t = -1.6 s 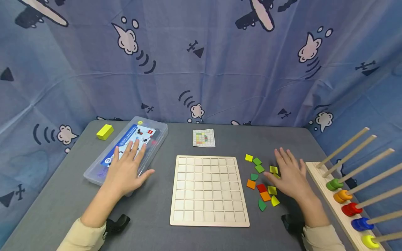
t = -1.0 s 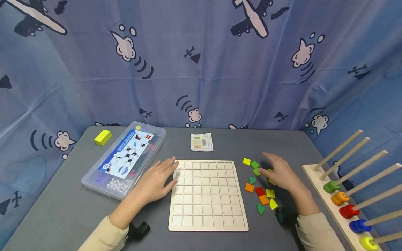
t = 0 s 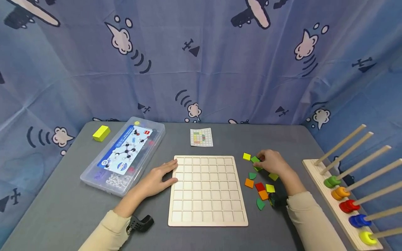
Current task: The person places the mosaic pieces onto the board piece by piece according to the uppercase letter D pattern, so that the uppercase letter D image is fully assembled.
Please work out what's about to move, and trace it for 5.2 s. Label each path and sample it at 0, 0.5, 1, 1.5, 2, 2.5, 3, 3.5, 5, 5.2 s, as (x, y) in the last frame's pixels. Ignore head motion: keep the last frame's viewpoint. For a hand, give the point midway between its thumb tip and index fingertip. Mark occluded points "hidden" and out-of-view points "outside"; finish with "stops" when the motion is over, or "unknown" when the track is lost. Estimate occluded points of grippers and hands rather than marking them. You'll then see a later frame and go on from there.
light green square tile: (255, 160) (254, 159) (254, 158) (250, 156) (227, 158) (205, 161) (191, 165) (187, 167) stops
right hand: (261, 162) (261, 161) (262, 161) (257, 156) (234, 158) (211, 161) (198, 165) (194, 168) (203, 162) (213, 160)

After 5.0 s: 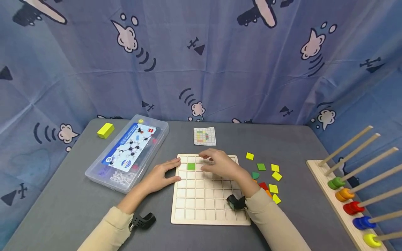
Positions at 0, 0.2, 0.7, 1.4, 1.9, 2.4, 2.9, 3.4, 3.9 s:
light green square tile: (261, 167) (261, 167) (261, 167) (261, 167) (261, 167) (261, 166) (260, 163) (254, 161) (242, 160)
right hand: (206, 161) (216, 160) (249, 158) (269, 163) (269, 166) (268, 166) (268, 163) (262, 161) (250, 160)

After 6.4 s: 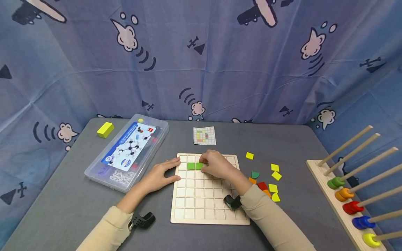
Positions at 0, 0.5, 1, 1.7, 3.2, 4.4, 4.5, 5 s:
yellow square tile: (250, 155) (250, 155) (250, 155) (250, 155) (250, 155) (237, 156) (233, 157) (218, 162)
right hand: (207, 167) (207, 167) (213, 160) (246, 152) (256, 156) (243, 156) (240, 157) (224, 162)

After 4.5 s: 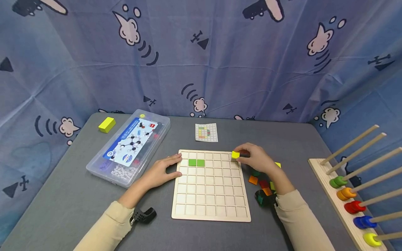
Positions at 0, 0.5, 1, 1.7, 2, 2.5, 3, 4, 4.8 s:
yellow square tile: (236, 155) (220, 159) (210, 162) stops
right hand: (242, 155) (226, 160) (216, 163) (215, 165) (215, 163) (226, 160) (252, 163) (261, 171) (260, 167)

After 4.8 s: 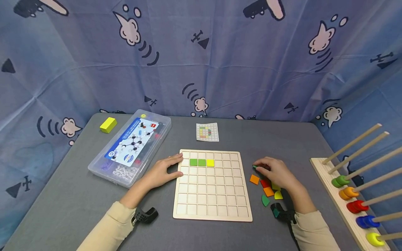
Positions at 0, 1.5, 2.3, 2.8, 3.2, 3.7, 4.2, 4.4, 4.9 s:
dark green quarter-circle tile: (256, 168) (239, 165) (220, 166) (220, 169) stops
right hand: (262, 167) (245, 162) (226, 164) (226, 167) stops

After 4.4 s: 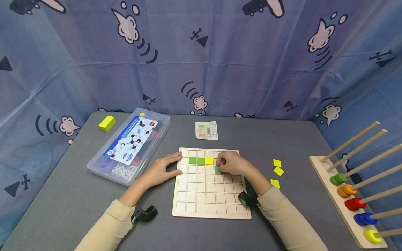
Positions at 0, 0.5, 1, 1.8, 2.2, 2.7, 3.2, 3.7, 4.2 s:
right hand: (226, 167) (225, 167) (233, 164) (266, 174) (270, 179) stops

